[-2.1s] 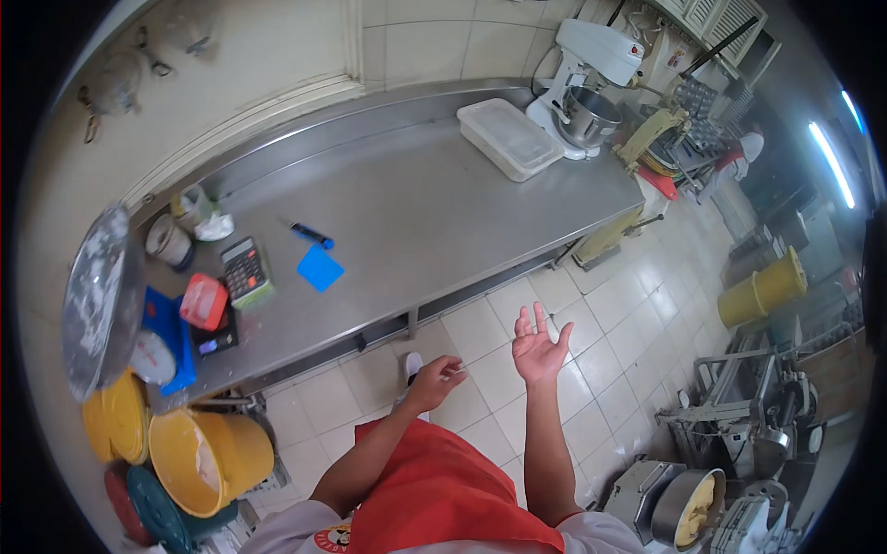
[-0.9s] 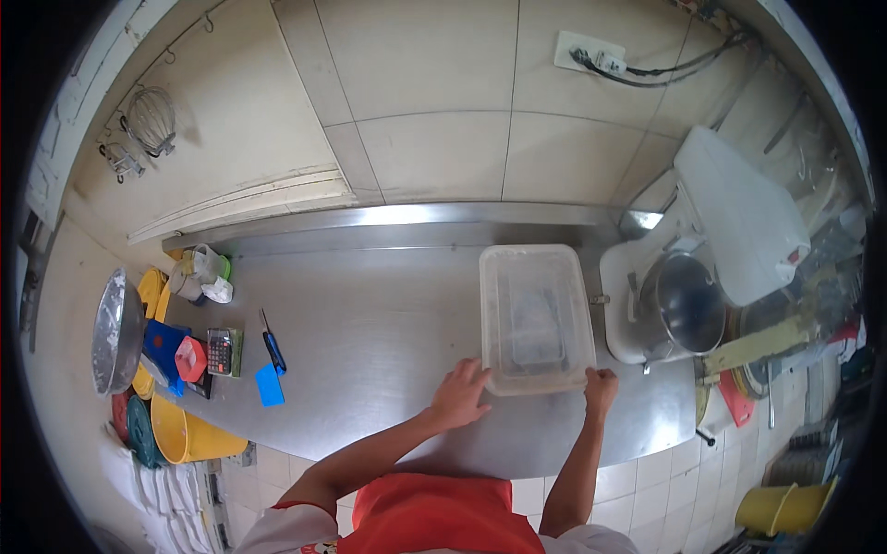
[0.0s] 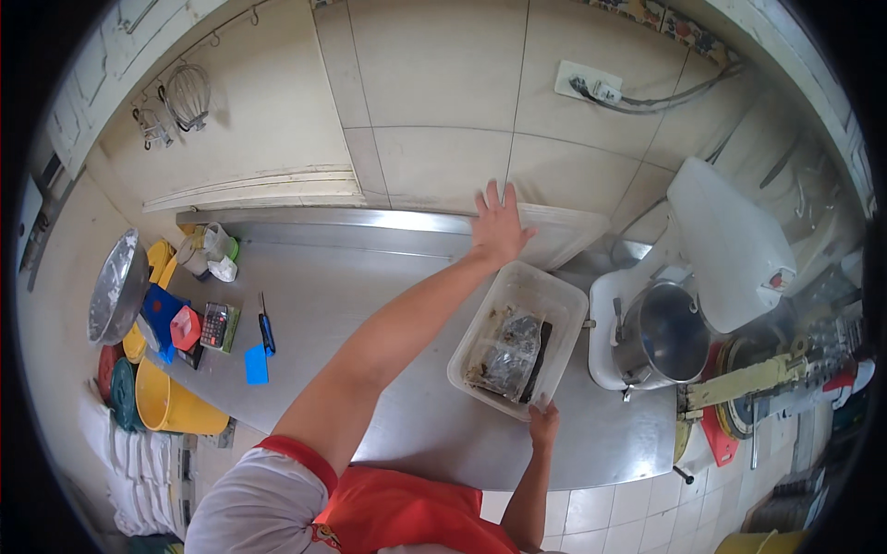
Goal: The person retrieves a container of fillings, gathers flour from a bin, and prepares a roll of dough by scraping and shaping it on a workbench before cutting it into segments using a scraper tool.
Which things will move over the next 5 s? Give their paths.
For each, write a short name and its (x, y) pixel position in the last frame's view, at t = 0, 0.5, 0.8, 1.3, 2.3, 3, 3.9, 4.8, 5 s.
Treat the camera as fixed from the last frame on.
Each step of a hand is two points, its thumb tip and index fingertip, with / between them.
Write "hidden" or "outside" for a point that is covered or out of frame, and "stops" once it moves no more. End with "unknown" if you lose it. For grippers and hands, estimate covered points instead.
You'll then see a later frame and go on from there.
translucent plastic container: (518, 339) (502, 375) (495, 369) stops
translucent plastic lid: (552, 235) (549, 322) stops
blue dough scraper: (256, 364) (256, 364) (256, 364) (256, 364) (256, 364) (256, 364) (256, 364) (260, 360) (226, 372)
clear plastic wrapping sheet: (507, 355) (497, 384) (501, 385) (497, 391) (331, 369) (333, 412) (327, 374) (296, 372) (296, 372)
dark slab of filling: (524, 360) (511, 376) (508, 380) (499, 394) (333, 337) stops
left hand: (527, 228)/(509, 182) (503, 275)/(478, 234) (480, 337)/(473, 326) (499, 369)/(486, 361) (308, 375)/(300, 366) (322, 399)/(318, 396) (324, 428)/(321, 423) (227, 456)/(233, 457) (197, 466)/(204, 469)
right hand: (532, 408)/(542, 396) (534, 400)/(550, 382) (523, 405)/(550, 393) (531, 392)/(549, 383) (366, 363)/(368, 347) (359, 383)/(362, 384) (360, 258)/(346, 264) (267, 374)/(268, 350) (233, 373)/(235, 366)

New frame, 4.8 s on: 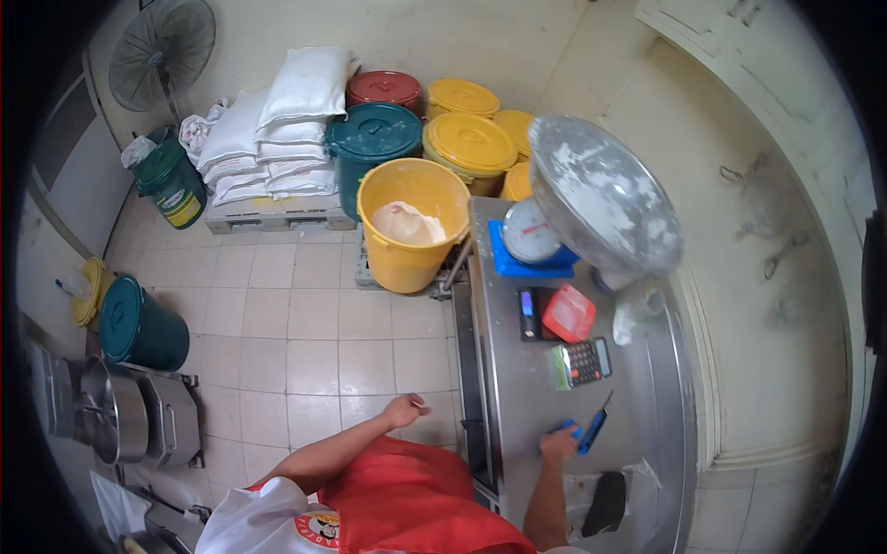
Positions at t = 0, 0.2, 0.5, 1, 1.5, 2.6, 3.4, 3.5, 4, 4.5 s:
blue dough scraper: (567, 434) (551, 408) (422, 238) (382, 255) (396, 257) (412, 266) (481, 504) (471, 538) outside (567, 553)
left hand: (428, 413)/(420, 407) (375, 353)/(369, 353) (365, 278)/(359, 278) (381, 222)/(381, 219) (376, 277)/(377, 275) (378, 263)/(378, 260) (537, 387)/(533, 386) (537, 433)/(540, 424) (534, 553)/(556, 549) (530, 460)/(552, 435)
right hand: (546, 433)/(572, 427) (548, 411)/(553, 407) (426, 250)/(427, 248) (382, 264)/(384, 266) (393, 264)/(394, 269) (405, 271)/(404, 275) (466, 506)/(473, 500) (459, 537)/(466, 532) outside outside

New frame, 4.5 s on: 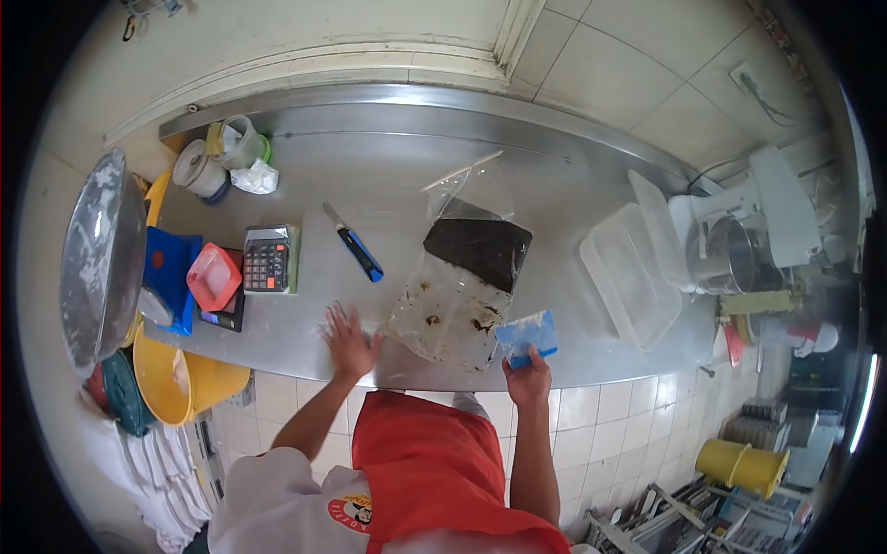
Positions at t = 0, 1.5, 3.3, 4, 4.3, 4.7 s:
blue dough scraper: (527, 338) (461, 197) (495, 229) (499, 239) (503, 238) (514, 236)
dark slab of filling: (478, 249) (482, 220) (496, 213) (497, 212) (503, 199) (503, 199)
flour-dusted dark filling strip: hidden hidden hidden hidden (458, 256) (401, 281)
left hand: (381, 339)/(356, 307) (470, 214)/(434, 207) (479, 237)/(466, 240) (485, 241)/(465, 243) (474, 262)/(464, 255) (401, 290)/(394, 277)
right hand: (534, 348)/(531, 340) (475, 203)/(479, 191) (502, 237)/(508, 233) (506, 248)/(513, 242) (511, 242)/(522, 239) (518, 232)/(527, 230)

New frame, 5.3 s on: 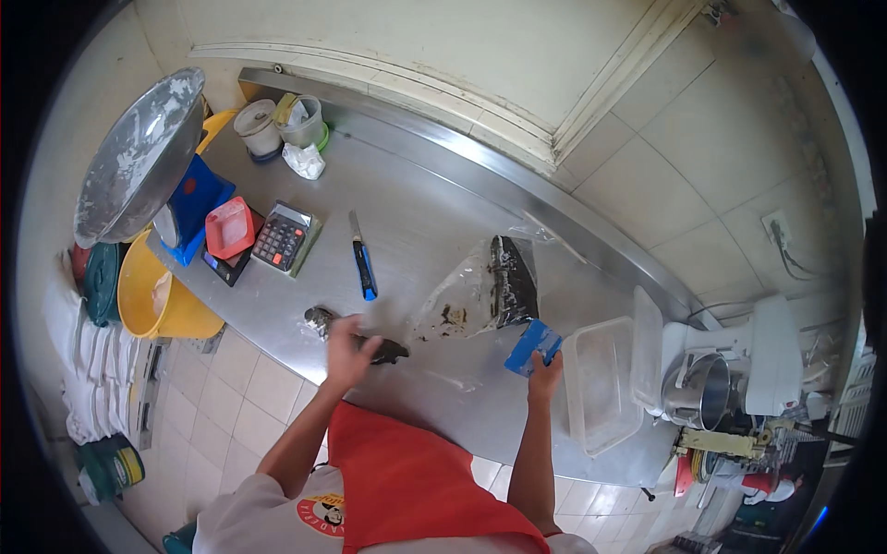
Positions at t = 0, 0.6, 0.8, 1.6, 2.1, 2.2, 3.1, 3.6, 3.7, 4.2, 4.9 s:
blue dough scraper: (534, 348) (538, 279) (524, 258) (534, 260) (527, 302) (524, 302) (527, 284) (526, 290) (531, 289) (516, 333) (514, 338)
dark slab of filling: (511, 283) (511, 280) (513, 287) (513, 266) (523, 254) (523, 255) (542, 238) stops
curved dark filling strip: hidden hidden hidden hidden hidden hidden (499, 283) (495, 277) (491, 278) (474, 278) (371, 286)
left hand: (380, 344)/(363, 322) (513, 269)/(496, 249) (512, 263)/(494, 236) (505, 265)/(492, 243) (517, 299)/(493, 296) (514, 300)/(492, 298) (503, 296)/(496, 296) (493, 293)/(495, 289) (492, 294)/(494, 288) (475, 295)/(474, 288) (371, 290)/(368, 283)
right hand: (536, 351)/(541, 350) (541, 280)/(552, 273) (531, 257)/(539, 254) (535, 262)/(543, 265) (531, 306)/(540, 307) (524, 308)/(533, 309) (525, 292)/(537, 290) (535, 287)/(541, 286) (540, 284)/(546, 284) (518, 331)/(531, 328) (521, 339)/(530, 338)

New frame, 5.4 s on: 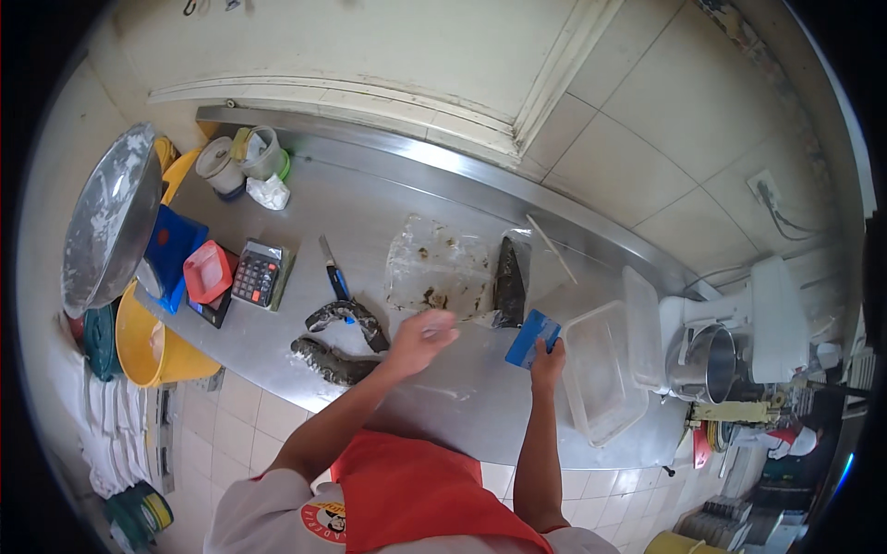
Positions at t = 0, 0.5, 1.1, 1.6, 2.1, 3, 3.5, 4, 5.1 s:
blue dough scraper: (532, 339) (541, 284) (549, 270) (542, 295) (539, 305) (498, 260) (494, 260) (512, 262) (532, 310)
clear plastic wrapping sheet: (446, 271) (460, 274) (458, 314) (464, 315) (465, 323) (459, 332) stops
dark slab of filling: (509, 283) (515, 287) (509, 305) (503, 303) (495, 312) (501, 313) (498, 313) (507, 309) (511, 315)
left hand: (457, 338)/(448, 317) (500, 337)/(497, 332) (507, 369)/(502, 362) (504, 252)/(492, 243) (503, 258)/(495, 259) (497, 295)/(475, 267) (495, 298)/(476, 270) (491, 299)/(478, 270) (506, 296)/(476, 281)
right hand: (542, 340)/(547, 343) (545, 285)/(543, 283) (556, 275)/(554, 276) (544, 306)/(548, 309) (543, 325)/(545, 331) (510, 280)/(515, 276) (499, 293)/(508, 281) (521, 280)/(528, 277) (532, 330)/(539, 330)

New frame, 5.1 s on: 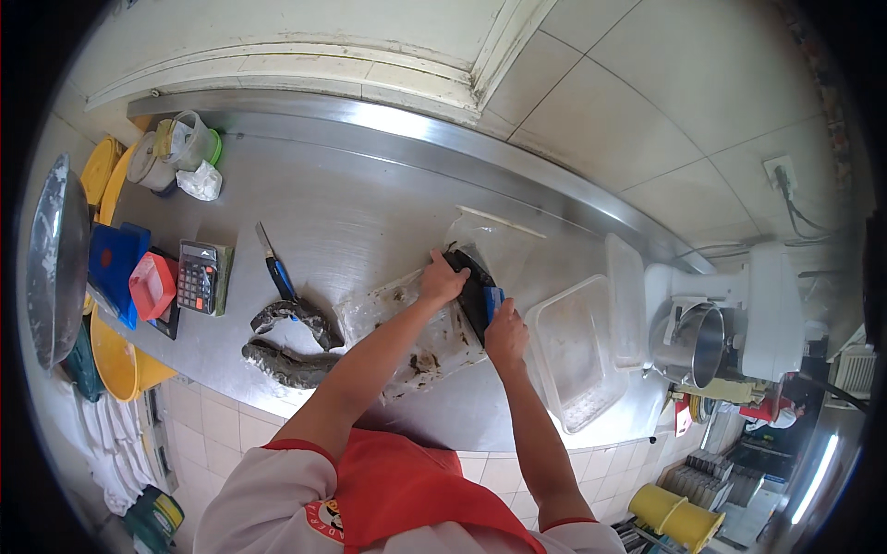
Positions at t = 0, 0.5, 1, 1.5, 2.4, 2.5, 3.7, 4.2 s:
blue dough scraper: (493, 303) (493, 304) (488, 278) (483, 269) (468, 393) (464, 387) stops
clear plastic wrapping sheet: (419, 332) (419, 332) (419, 332) (419, 332) (422, 294) (416, 287) (561, 362) (586, 377)
dark slab of filling: (474, 292) (471, 297) (473, 300) (484, 300) (484, 300) (484, 300) (544, 370) (578, 361)
tapered dark filling strip: hidden hidden (458, 292) (447, 325) (334, 272) stops
left hand: (467, 271)/(433, 254) (465, 271)/(432, 260) (458, 281)/(438, 261) (447, 337)/(428, 307) (385, 337)/(370, 336) (387, 327)/(377, 328) (548, 439)/(564, 393) (366, 410)/(350, 390)
right hand: (497, 311)/(505, 311) (491, 316)/(497, 317) (496, 285)/(500, 281) (493, 272)/(501, 265) (491, 382)/(496, 377) (494, 365)/(503, 361) (574, 379)/(569, 359) (545, 380)/(546, 363)

